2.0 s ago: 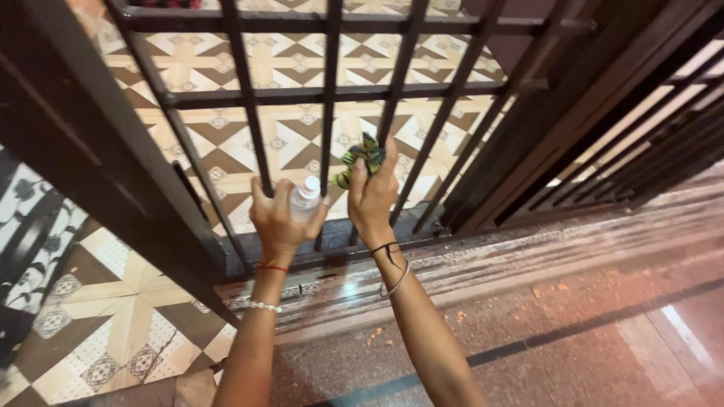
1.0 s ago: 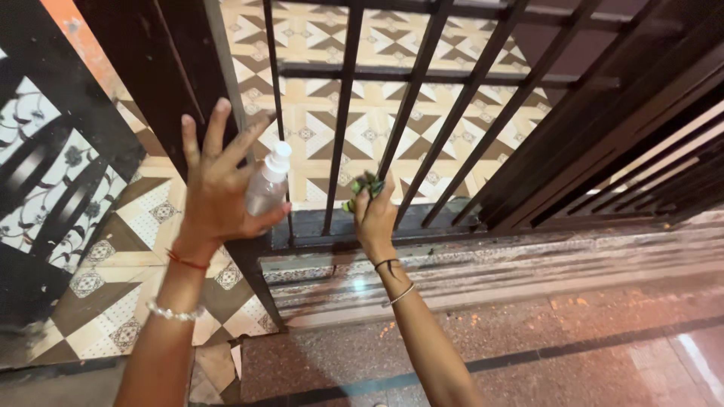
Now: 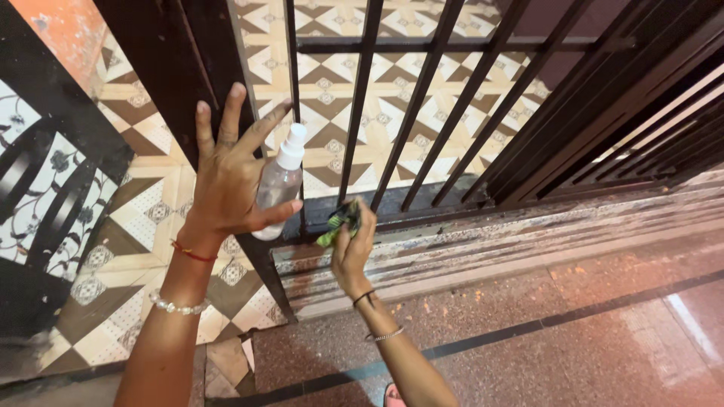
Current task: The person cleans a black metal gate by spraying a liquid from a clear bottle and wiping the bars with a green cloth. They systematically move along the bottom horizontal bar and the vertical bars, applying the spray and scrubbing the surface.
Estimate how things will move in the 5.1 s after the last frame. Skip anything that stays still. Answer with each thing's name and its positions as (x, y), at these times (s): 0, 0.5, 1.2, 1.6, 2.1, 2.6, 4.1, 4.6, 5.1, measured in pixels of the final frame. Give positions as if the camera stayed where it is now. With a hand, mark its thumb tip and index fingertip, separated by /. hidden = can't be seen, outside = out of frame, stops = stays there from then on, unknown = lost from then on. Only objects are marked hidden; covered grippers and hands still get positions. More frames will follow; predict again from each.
clear spray bottle with white nozzle: (279, 187) (280, 191) (287, 197) (284, 193) (284, 194) (283, 296) hidden hidden hidden
green patterned cloth: (340, 223) (306, 196) (308, 227) (306, 217) (303, 202) (298, 183) (340, 229) (371, 136) (368, 217)
left hand: (309, 203)/(298, 167) (308, 208)/(296, 179) (310, 210)/(296, 176) (308, 204)/(298, 171) (307, 210)/(299, 180) (330, 307)/(328, 287) (302, 368)/(285, 369) unknown
right hand: (343, 218)/(350, 192) (291, 203)/(302, 168) (314, 181)/(294, 174) (314, 194)/(316, 189) (310, 180)/(316, 155) (291, 195)/(310, 187) (342, 236)/(346, 235) (368, 158)/(373, 155) (373, 227)/(377, 227)

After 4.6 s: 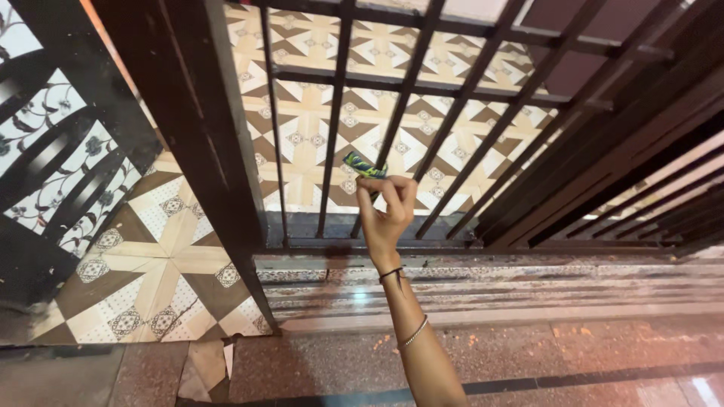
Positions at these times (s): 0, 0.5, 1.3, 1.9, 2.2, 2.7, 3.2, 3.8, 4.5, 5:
clear spray bottle with white nozzle: hidden hidden (320, 230) (327, 212) (327, 212) (329, 210) stops
green patterned cloth: (364, 167) (356, 244) (381, 234) (419, 205) (475, 215) (443, 234) (515, 185) (423, 250) stops
right hand: (359, 187)/(363, 185) (359, 254)/(363, 255) (389, 241)/(393, 243) (418, 213)/(426, 219) (464, 218)/(472, 224) (445, 239)/(450, 243) (504, 180)/(514, 183) (426, 262)/(434, 243) (285, 272)/(288, 251) (424, 273)/(429, 240)

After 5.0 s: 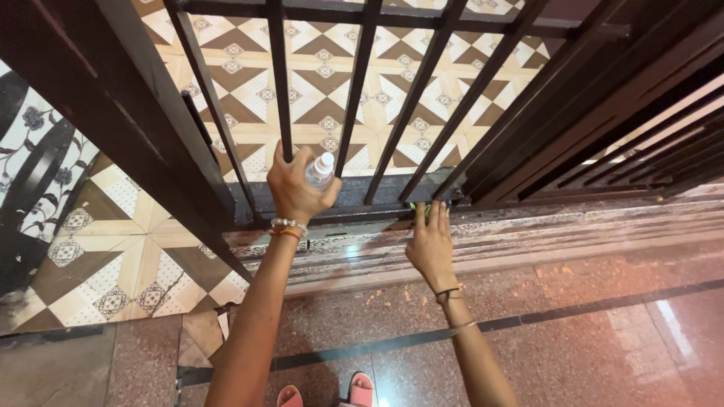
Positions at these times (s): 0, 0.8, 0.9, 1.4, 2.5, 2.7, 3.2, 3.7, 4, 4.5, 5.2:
clear spray bottle with white nozzle: (319, 172) (319, 168) (321, 172) (326, 172) (259, 164) (190, 174) (527, 379) (582, 287) (613, 235) (661, 155) (580, 115)
green patterned cloth: (419, 207) (389, 186) (358, 212) (347, 214) (412, 221) (423, 222) (478, 176) (528, 156) (584, 96) (565, 148) hidden
left hand: (333, 175)/(310, 164) (330, 169)/(312, 162) (332, 170)/(313, 160) (334, 172)/(316, 160) (282, 172)/(265, 157) (205, 175)/(187, 187) (540, 370)/(529, 355) unknown
right hand: (419, 232)/(424, 198) (364, 227)/(378, 189) (354, 244)/(357, 205) (319, 243)/(318, 214) (423, 235)/(410, 224) (436, 241)/(423, 232) (480, 194)/(471, 178) (533, 161)/(523, 160) (573, 121)/(587, 108) (555, 162)/(568, 152) (502, 151)/(513, 139)

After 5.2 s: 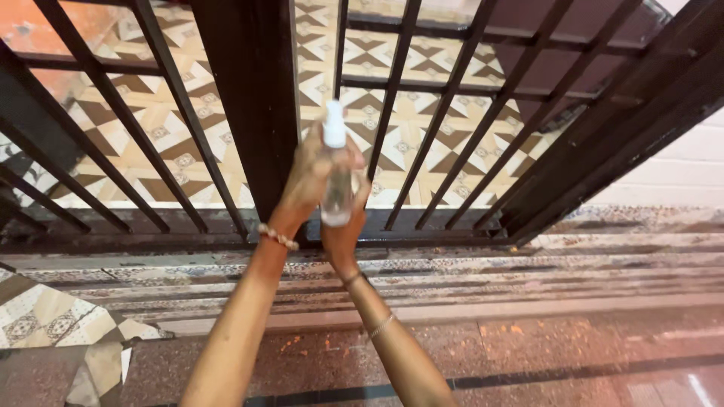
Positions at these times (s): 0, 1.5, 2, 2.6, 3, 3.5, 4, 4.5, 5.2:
clear spray bottle with white nozzle: (336, 170) (346, 155) (320, 160) (320, 160) (325, 157) (322, 166) (315, 157) (302, 165) (455, 330)
green patterned cloth: hidden (413, 227) (378, 217) (466, 181) (463, 183) (401, 230) (507, 176) (554, 180) (464, 285)
left hand: (364, 164)/(362, 148) (367, 157)/(358, 152) (345, 160)/(329, 161) (342, 154)/(325, 157) (352, 152)/(326, 153) (349, 159)/(321, 155) (343, 152)/(319, 157) (331, 160)/(309, 164) (466, 324)/(458, 297)
right hand: (324, 202)/(340, 190) (403, 223)/(415, 205) (381, 217)/(382, 201) (456, 195)/(466, 186) (458, 196)/(471, 185) (400, 240)/(397, 228) (497, 189)/(515, 179) (536, 191)/(573, 182) (472, 295)/(481, 277)

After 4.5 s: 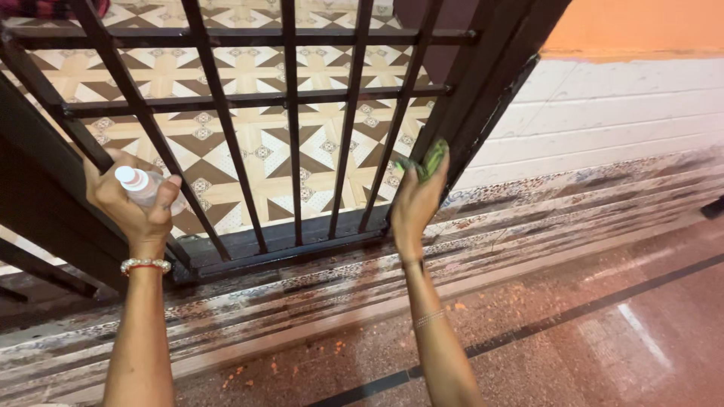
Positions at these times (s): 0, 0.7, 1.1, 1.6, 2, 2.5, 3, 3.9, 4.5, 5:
clear spray bottle with white nozzle: (147, 189) (361, 324) (382, 319) (433, 226) (401, 170) (410, 164) (416, 166) (423, 160) stops
green patterned cloth: (425, 162) (367, 277) (365, 279) (308, 181) (301, 162) (310, 210) (263, 159) (236, 207) (186, 209) (220, 152)
left hand: (179, 179)/(161, 186) (368, 315)/(363, 290) (395, 305)/(384, 294) (324, 199)/(307, 183) (320, 170)/(286, 141) (319, 210)/(297, 198) (279, 159)/(246, 147) (248, 204)/(220, 200) (202, 206)/(178, 202) (247, 160)/(214, 153)
right hand: (412, 175)/(441, 161) (377, 285)/(385, 265) (390, 339)/(395, 298) (408, 232)/(420, 216) (386, 174)/(396, 162) (392, 167)/(406, 154) (396, 166)/(410, 161) (402, 163)/(416, 157) stops

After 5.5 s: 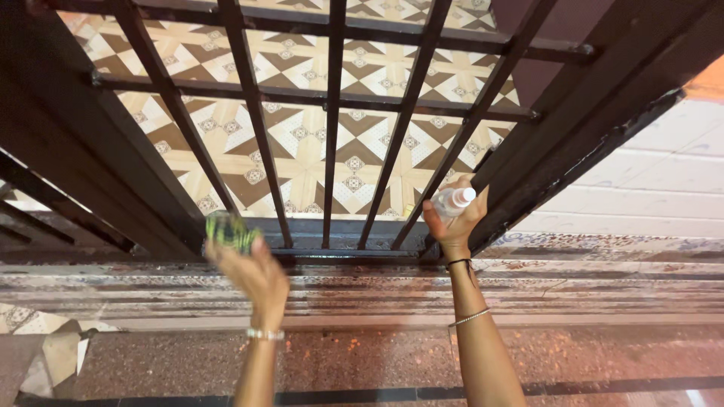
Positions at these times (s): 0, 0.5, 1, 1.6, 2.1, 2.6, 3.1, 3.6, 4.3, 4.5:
green patterned cloth: (231, 233) (283, 229) (318, 164) (384, 144) (365, 204) (362, 230) (321, 181) (239, 160) (184, 137) (216, 176)
left hand: (255, 229)/(226, 214) (295, 224)/(275, 218) (338, 174)/(323, 168) (395, 173)/(374, 151) (385, 212)/(356, 196) (375, 235)/(358, 220) (340, 186)/(320, 177) (276, 179)/(225, 166) (223, 159)/(169, 151) (242, 177)/(218, 176)

